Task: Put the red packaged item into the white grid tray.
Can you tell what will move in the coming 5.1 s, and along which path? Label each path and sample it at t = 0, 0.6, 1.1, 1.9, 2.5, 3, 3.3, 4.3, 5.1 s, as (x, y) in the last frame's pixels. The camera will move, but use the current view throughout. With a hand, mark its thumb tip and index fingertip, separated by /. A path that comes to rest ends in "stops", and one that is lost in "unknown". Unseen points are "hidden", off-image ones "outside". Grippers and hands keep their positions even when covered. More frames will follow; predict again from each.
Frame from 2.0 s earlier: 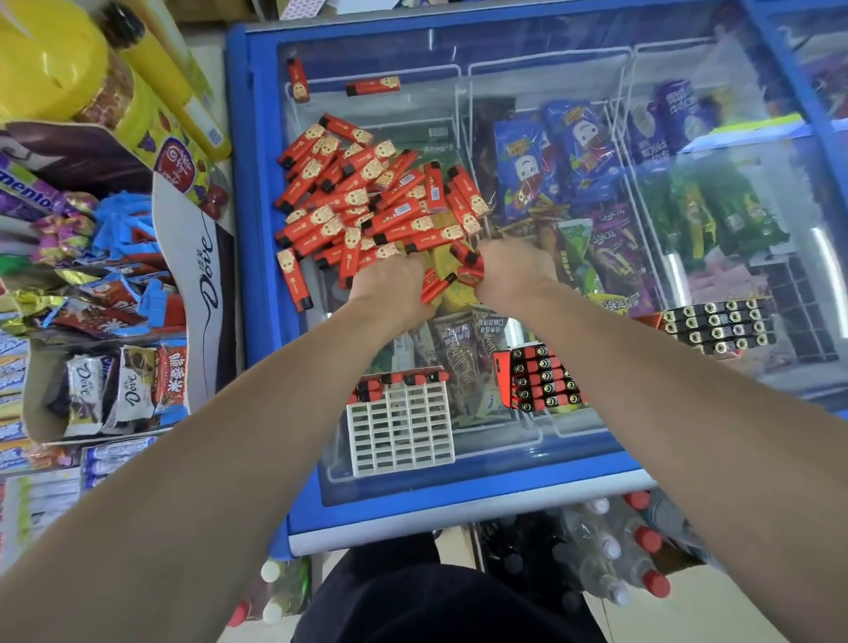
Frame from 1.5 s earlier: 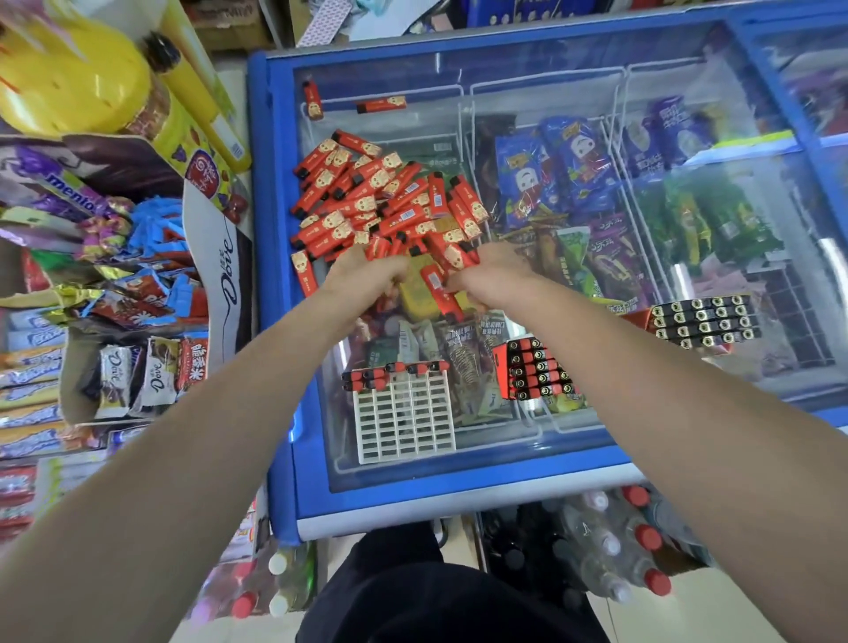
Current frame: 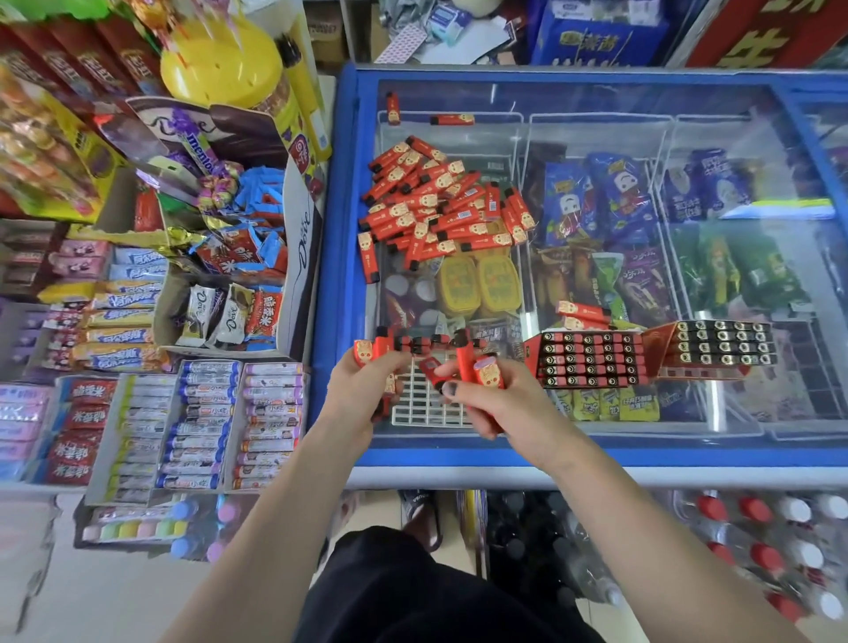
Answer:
bunch of red lighters: (376, 363) (385, 388) (392, 389) (422, 377) (430, 387) (417, 388) (417, 391) (443, 379) (401, 383)
bunch of red lighters: (474, 374) (465, 355) (470, 350) (478, 380) (505, 375) (506, 366) (499, 367) (491, 417) (519, 382)
left hand: (410, 356)/(397, 358) (412, 390)/(398, 389) (416, 394)/(402, 388) (458, 390)/(450, 372) (465, 409)/(447, 380) (441, 403)/(427, 386) (442, 405)/(427, 387) (481, 390)/(461, 381) (436, 381)/(420, 382)
right hand: (448, 387)/(439, 377) (443, 359)/(442, 354) (442, 342)/(465, 358) (460, 373)/(459, 393) (482, 357)/(475, 354) (478, 361)/(471, 355) (472, 363)/(468, 355) (474, 383)/(475, 395) (483, 400)/(489, 386)

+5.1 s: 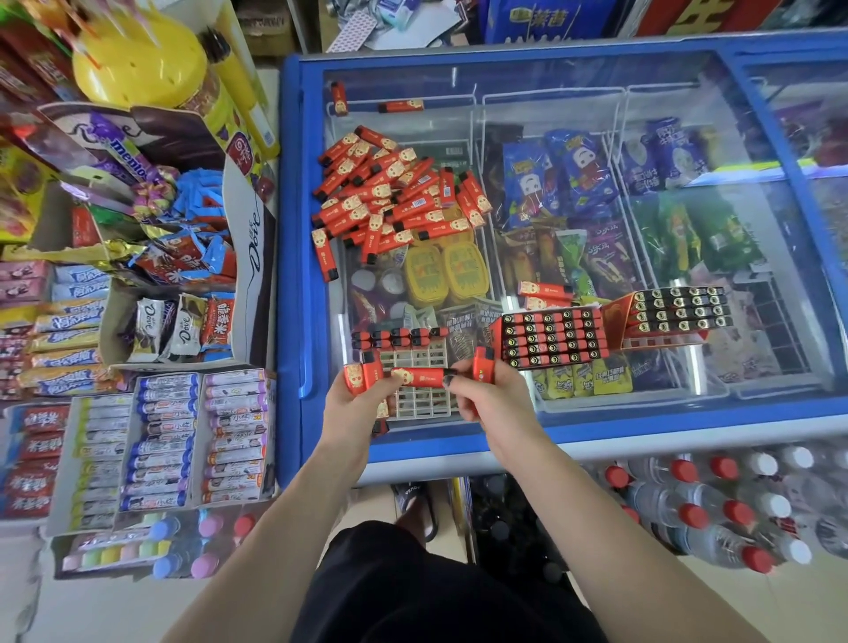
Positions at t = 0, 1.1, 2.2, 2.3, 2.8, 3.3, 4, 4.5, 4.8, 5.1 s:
bunch of red lighters: (364, 379) (374, 389) (369, 385) (366, 385) (366, 396) (332, 399) (341, 388) stops
bunch of red lighters: (482, 367) (454, 343) (478, 328) (473, 332) hidden hidden hidden hidden hidden hidden
red lighter: hidden hidden hidden hidden (411, 371) (375, 386) (364, 356) (365, 354) (366, 346) (366, 346)
left hand: (401, 375)/(385, 377) (398, 401)/(382, 389) (397, 392)/(383, 386) (396, 386)/(383, 383) (400, 394)/(390, 387) (365, 382)/(360, 389) (365, 384)/(353, 387) (364, 384)/(352, 385) (368, 379)/(356, 383) (369, 377)/(357, 383)
right hand: (448, 388)/(453, 374) (444, 346)/(444, 326) (445, 331)/(467, 336) (448, 325)/(460, 330) (417, 364)/(418, 364) (400, 380)/(388, 367) (380, 362)/(382, 359) (389, 361)/(381, 348) (411, 384)/(376, 355) (417, 394)/(367, 340)

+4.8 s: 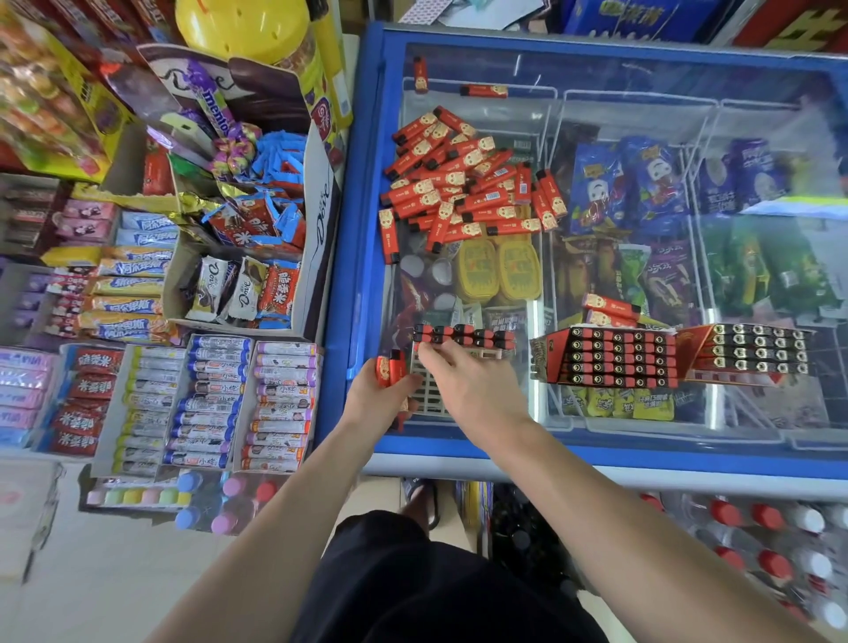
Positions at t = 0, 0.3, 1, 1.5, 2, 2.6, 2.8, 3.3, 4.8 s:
bunch of red lighters: (391, 373) (392, 371) (403, 367) (408, 388) (403, 389) (405, 391) (413, 394) (427, 389) (428, 416)
red lighter: hidden hidden hidden (426, 380) (446, 355) (444, 345) (445, 341) hidden hidden
red lighter: hidden hidden hidden hidden hidden hidden hidden (439, 389) (455, 395)
left hand: (419, 371)/(404, 372) (420, 369)/(406, 372) (434, 351)/(431, 366) (443, 391)/(421, 392) (427, 389)/(411, 392) (427, 382)/(418, 386) (427, 367)/(426, 375) (432, 360)/(440, 375) (450, 376)/(453, 391)
right hand: (463, 382)/(434, 348) (466, 393)/(427, 332) (436, 394)/(433, 372) (435, 381)/(433, 372) (460, 364)/(458, 358) (459, 374)/(449, 357) (453, 356)/(447, 349) (447, 418)/(454, 393) (464, 392)/(470, 381)

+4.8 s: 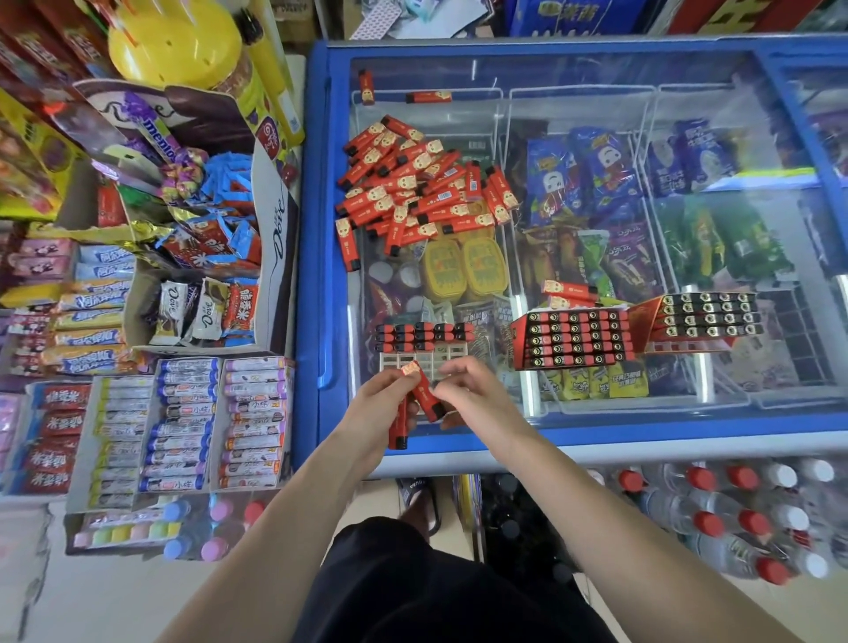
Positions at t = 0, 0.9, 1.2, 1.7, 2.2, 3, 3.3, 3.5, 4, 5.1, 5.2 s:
red lighter: (424, 391) (457, 347) (441, 342) hidden hidden hidden hidden hidden hidden hidden hidden
red lighter: hidden hidden hidden (437, 383) (472, 346) (464, 339) hidden hidden hidden hidden hidden
bunch of red lighters: (568, 294) (568, 294) (568, 294) (568, 294) (568, 294) (568, 294) (561, 291) (556, 288) (525, 262) (490, 186) (493, 188)
bunch of red lighters: hidden hidden hidden hidden hidden hidden hidden hidden (411, 205) (444, 189) (446, 189)
left hand: (417, 374)/(423, 388) (407, 393)/(412, 380) (408, 391)/(405, 379) (421, 376)/(420, 374) (426, 382)/(420, 372) (435, 332)/(429, 315) (453, 271)/(441, 248) (430, 257)/(405, 227) (422, 245)/(409, 224) (463, 222)/(433, 176) (462, 218)/(433, 174)
right hand: (430, 387)/(436, 376) (461, 356)/(457, 345) (460, 366)/(448, 348) (454, 377)/(463, 366) (483, 356)/(481, 342) (479, 312)/(486, 309) (551, 283)/(555, 264) (552, 306)/(576, 256) (524, 280)/(537, 255) (480, 209)/(501, 179) (490, 210)/(503, 194)

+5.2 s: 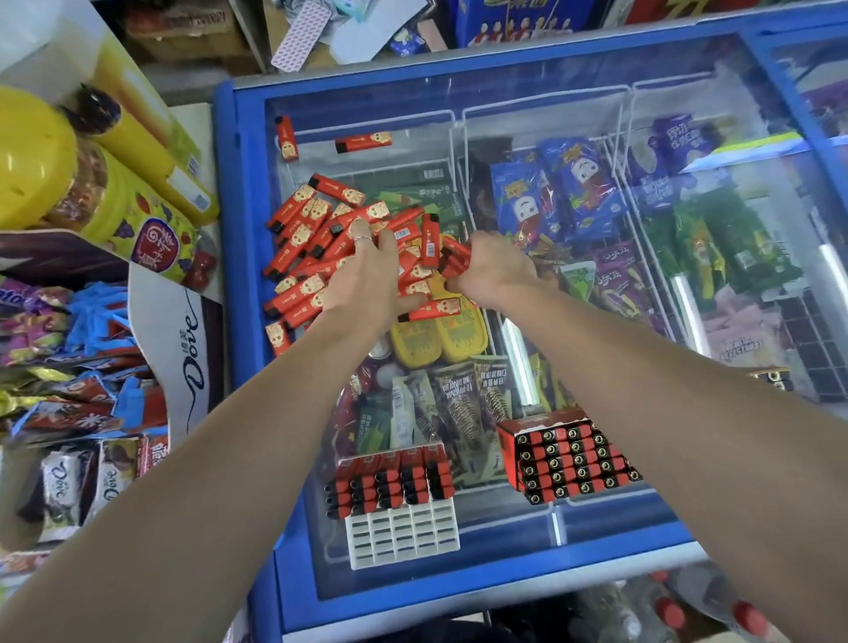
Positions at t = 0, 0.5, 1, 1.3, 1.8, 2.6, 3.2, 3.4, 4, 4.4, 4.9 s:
bunch of red lighters: (454, 256) (485, 287) (480, 338) (460, 423) (448, 537) (386, 557) (365, 537) (360, 537) (420, 555) (407, 564) (403, 596)
bunch of red lighters: (398, 265) (405, 275) (364, 303) (333, 461) (343, 564) (316, 579) (314, 556) (318, 552) (312, 554) (325, 580) (307, 585)
left hand: (422, 297)/(380, 248) (419, 297)/(400, 261) (394, 311)/(385, 321) (364, 420)/(351, 432) (379, 537)/(384, 533) (349, 549)/(347, 556) (342, 537)/(335, 532) (346, 532)/(343, 529) (349, 526)/(337, 535) (362, 560)/(357, 563) (347, 556)/(336, 573)
right hand: (454, 283)/(468, 258) (481, 312)/(493, 312) (459, 313)/(470, 312) (433, 398)/(447, 396) (418, 503)/(434, 501) (372, 549)/(368, 522) (372, 552)/(361, 512) (369, 557)/(357, 514) (393, 523)/(412, 538) (371, 553)/(380, 536) (378, 613)/(362, 579)

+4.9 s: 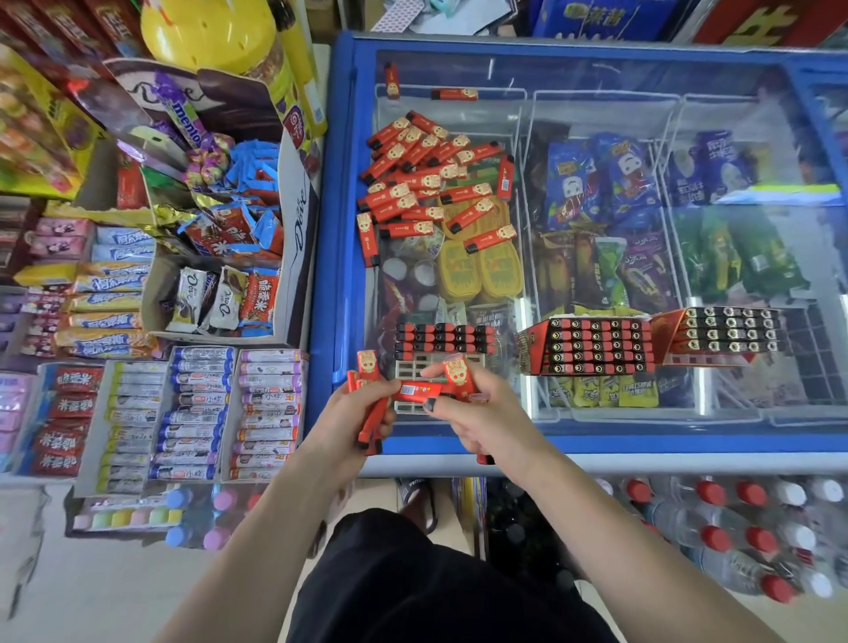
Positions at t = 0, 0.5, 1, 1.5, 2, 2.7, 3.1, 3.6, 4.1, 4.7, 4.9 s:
bunch of red lighters: (457, 383) (468, 371) (459, 363) (455, 370) (486, 403) (477, 381) (480, 378) (487, 416) (473, 403) (482, 371) (472, 361)
bunch of red lighters: (368, 396) (373, 397) (378, 400) (388, 380) (385, 381) (385, 401) (385, 403) (392, 402) (412, 422) (407, 415) (406, 414)
left hand: (401, 385)/(393, 391) (400, 387)/(387, 389) (398, 387)/(384, 393) (422, 365)/(403, 370) (418, 369)/(404, 371) (409, 393)/(394, 397) (406, 394)/(395, 395) (415, 393)/(408, 392) (437, 398)/(427, 398) (427, 397)/(418, 400) (425, 397)/(416, 400)
right hand: (430, 406)/(423, 378) (441, 376)/(437, 370) (429, 358)/(436, 374) (453, 387)/(446, 389) (457, 410)/(457, 385) (458, 374)/(449, 357) (454, 355)/(457, 369) (479, 387)/(465, 383) (469, 409)/(459, 395) (494, 381)/(487, 362) (490, 365)/(476, 354)

